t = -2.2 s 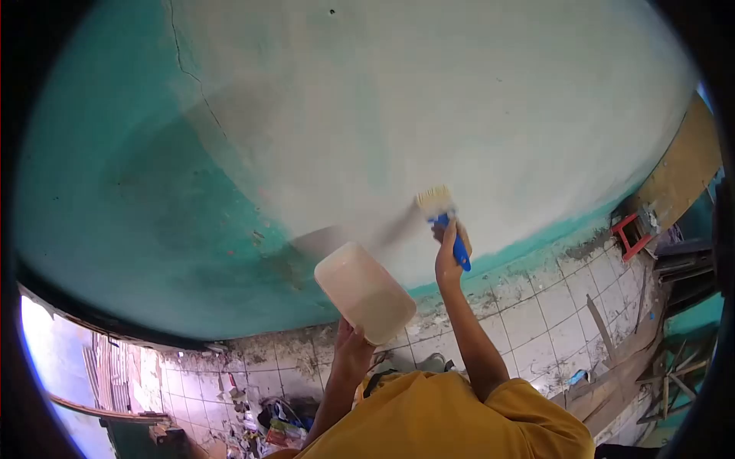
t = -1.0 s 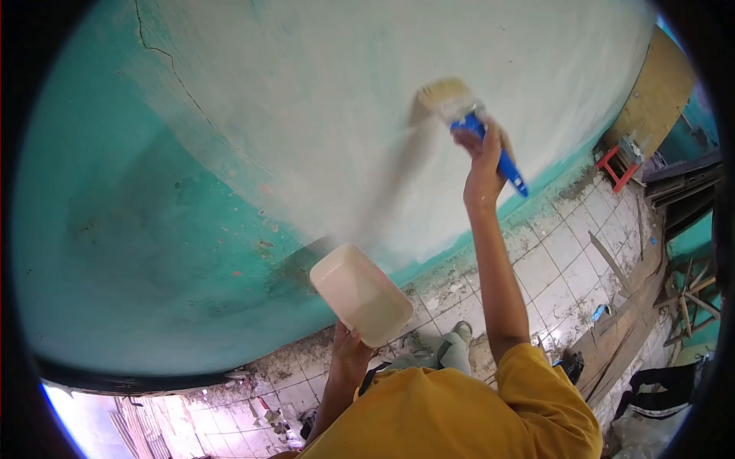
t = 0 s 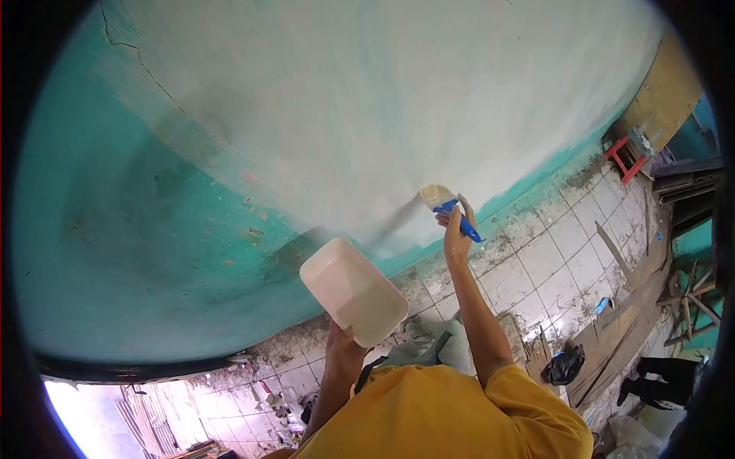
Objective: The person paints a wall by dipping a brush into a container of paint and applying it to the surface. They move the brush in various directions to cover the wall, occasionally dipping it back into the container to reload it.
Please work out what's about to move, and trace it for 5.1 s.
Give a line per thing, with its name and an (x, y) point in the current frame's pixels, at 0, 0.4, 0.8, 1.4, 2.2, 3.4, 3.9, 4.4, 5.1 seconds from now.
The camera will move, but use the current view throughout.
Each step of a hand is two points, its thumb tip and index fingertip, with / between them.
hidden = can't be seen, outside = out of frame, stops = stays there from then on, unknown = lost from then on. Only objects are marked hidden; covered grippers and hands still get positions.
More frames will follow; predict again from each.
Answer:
paintbrush with blue handle: (448, 208) (460, 142) (451, 178) (447, 212) (510, 226) (534, 209) (535, 134) (498, 155) (493, 152)
pink plastic paint container: (354, 291) (353, 293) (352, 295) (359, 288) (449, 238) (457, 245) (446, 245) (439, 243) (418, 253)
left hand: (351, 329)/(352, 299) (351, 332)/(351, 300) (350, 333)/(349, 303) (360, 327)/(354, 297) (467, 280)/(433, 254) (471, 288)/(438, 260) (453, 288)/(426, 260) (447, 283)/(420, 258) (426, 294)/(405, 265)
right hand: (458, 207)/(456, 197) (479, 144)/(469, 129) (461, 174)/(451, 168) (456, 210)/(452, 204) (504, 218)/(499, 214) (539, 188)/(533, 205) (556, 124)/(534, 122) (502, 145)/(493, 144) (499, 147)/(488, 143)

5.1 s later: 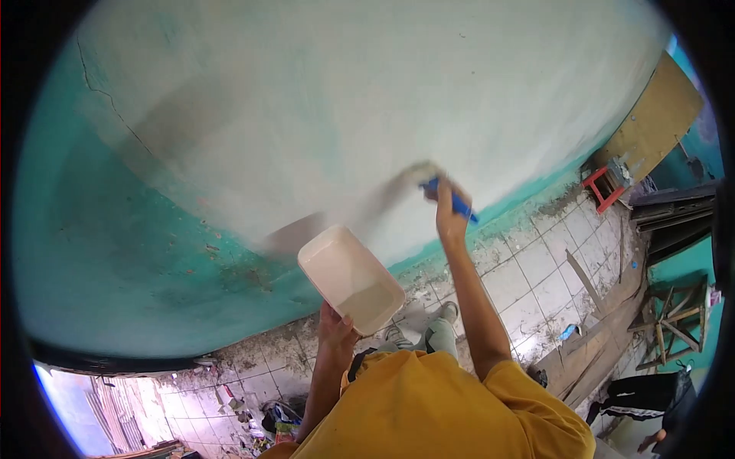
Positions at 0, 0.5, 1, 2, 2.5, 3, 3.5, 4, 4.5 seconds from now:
paintbrush with blue handle: (436, 187) (424, 208) (431, 148) (449, 186) (447, 198) (474, 138) (490, 123) (460, 200) (498, 223)
pink plastic paint container: (350, 280) (352, 281) (353, 281) (364, 277) (365, 276) (367, 274) (367, 275) (381, 266) (418, 232)
left hand: (351, 319)/(340, 289) (351, 320)/(341, 291) (350, 319)/(342, 293) (359, 313)/(350, 286) (361, 312)/(358, 284) (361, 310)/(359, 282) (362, 313)/(360, 284) (378, 300)/(367, 276) (435, 269)/(401, 242)
right hand: (442, 183)/(433, 177) (432, 203)/(427, 193) (446, 146)/(437, 130) (454, 177)/(446, 173) (459, 191)/(450, 183) (489, 134)/(477, 123) (500, 114)/(484, 110) (468, 194)/(463, 191) (500, 208)/(498, 221)

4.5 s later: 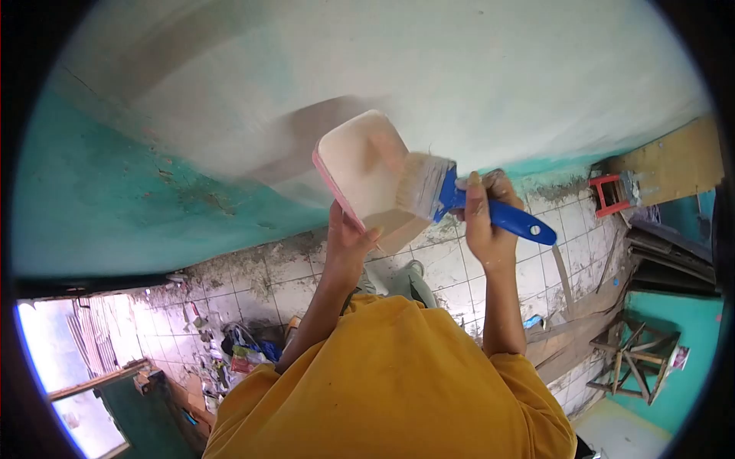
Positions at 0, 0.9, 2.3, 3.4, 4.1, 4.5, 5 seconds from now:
paintbrush with blue handle: (463, 197) (533, 181) (445, 150) (473, 90) (460, 100) (444, 122) (427, 166)
pink plastic paint container: (372, 181) (437, 166) (320, 240) (323, 238) (327, 241) (312, 246) (304, 251)
left hand: (380, 229)/(352, 188) (458, 207)/(421, 180) (324, 284)/(311, 247) (325, 282)/(311, 247) (330, 284)/(315, 250) (318, 291)/(302, 255) (310, 296)/(296, 259)
right hand: (468, 179)/(464, 195) (540, 161)/(531, 177) (457, 148)/(452, 140) (492, 90)/(479, 81) (476, 101)/(466, 90) (455, 111)/(444, 105) (435, 160)/(432, 152)

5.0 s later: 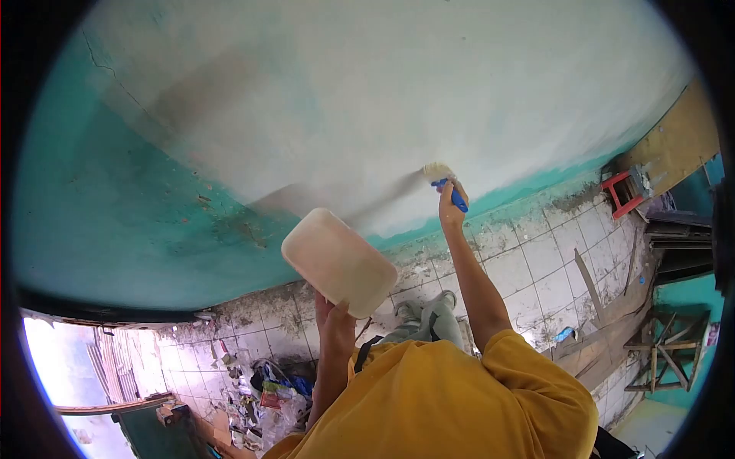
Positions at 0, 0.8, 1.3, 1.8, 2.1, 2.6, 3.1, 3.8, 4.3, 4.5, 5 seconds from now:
paintbrush with blue handle: (443, 185) (470, 160) (474, 159) (499, 208) (499, 243) (540, 219) (584, 194) (554, 173) (478, 168) (478, 177) (481, 160)
pink plastic paint container: (339, 263) (347, 250) (356, 242) (401, 224) (431, 216) (498, 198) (522, 188) (499, 198) (422, 210) (404, 214) (402, 209)
left hand: (346, 302)/(331, 273) (350, 290)/(340, 260) (356, 280)/(348, 249) (402, 265)/(384, 232) (440, 257)/(415, 222) (514, 238)/(482, 204) (542, 219)/(507, 199) (514, 229)/(481, 210) (431, 248)/(404, 219) (411, 252)/(389, 223) (402, 243)/(388, 216)
right hand: (449, 178)/(446, 172) (477, 156)/(482, 150) (481, 157)/(479, 151) (514, 203)/(509, 196) (513, 231)/(496, 232) (542, 206)/(534, 212) (591, 180)/(580, 188) (565, 168)/(556, 165) (489, 168)/(486, 164) (486, 175)/(482, 172) (494, 160)/(484, 155)

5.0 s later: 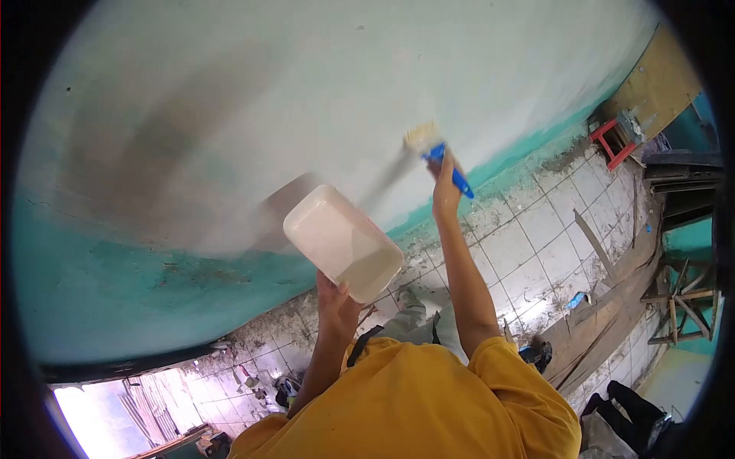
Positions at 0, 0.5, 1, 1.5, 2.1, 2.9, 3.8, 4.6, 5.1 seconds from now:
paintbrush with blue handle: (436, 155) (456, 62) (432, 138) (422, 185) (415, 186) (416, 197) (475, 224) (581, 184) (572, 182)
pink plastic paint container: (343, 243) (336, 245) (336, 245) (328, 248) (323, 246) (321, 245) (415, 200) (500, 189) (499, 204)
left hand: (345, 284)/(333, 250) (338, 287)/(328, 257) (338, 284)/(330, 256) (330, 289)/(322, 260) (326, 288)/(319, 255) (321, 284)/(317, 254) (437, 251)/(402, 208) (521, 232)/(487, 206) (517, 245)/(481, 218)
right hand: (450, 152)/(440, 148) (479, 68)/(466, 54) (442, 133)/(437, 128) (431, 180)/(428, 175) (428, 181)/(422, 175) (423, 193)/(423, 189) (483, 205)/(478, 215) (596, 164)/(581, 177) (587, 168)/(575, 175)

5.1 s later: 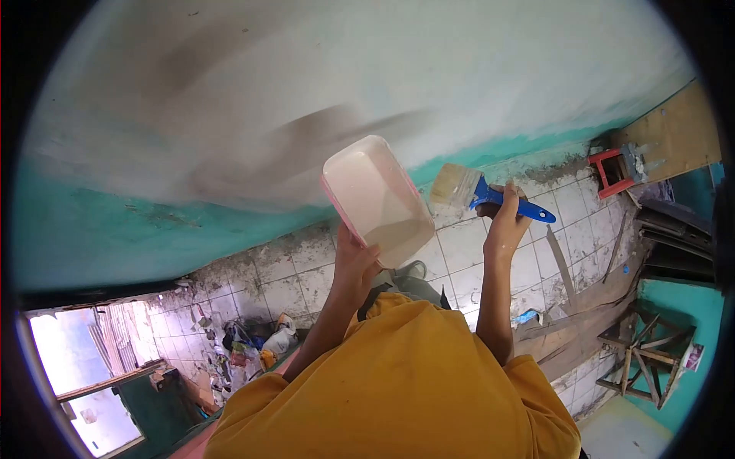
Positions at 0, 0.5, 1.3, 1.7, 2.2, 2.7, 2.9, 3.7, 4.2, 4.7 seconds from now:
paintbrush with blue handle: (488, 195) (430, 176) (372, 168) (370, 148) (375, 111) (377, 153) (368, 114) (324, 140) (312, 154) (327, 183)
pink plastic paint container: (377, 201) (314, 216) (248, 233) (245, 232) (250, 239) (263, 254) (255, 256) (227, 267) (224, 269) (219, 267)
left hand: (378, 246)/(360, 210) (310, 258)/(306, 223) (242, 262)/(247, 242) (238, 263)/(244, 241) (243, 272)/(249, 248) (264, 287)/(262, 266) (255, 289)/(254, 267) (221, 297)/(226, 274) (219, 300)/(223, 275) (215, 298)/(220, 273)
right hand: (512, 183)/(497, 188) (447, 179)/(438, 171) (380, 174)/(380, 172) (381, 161)/(380, 154) (388, 130)/(387, 123) (386, 155)/(385, 153) (387, 131)/(382, 124) (335, 160)/(337, 149) (321, 161)/(321, 156) (333, 186)/(334, 184)

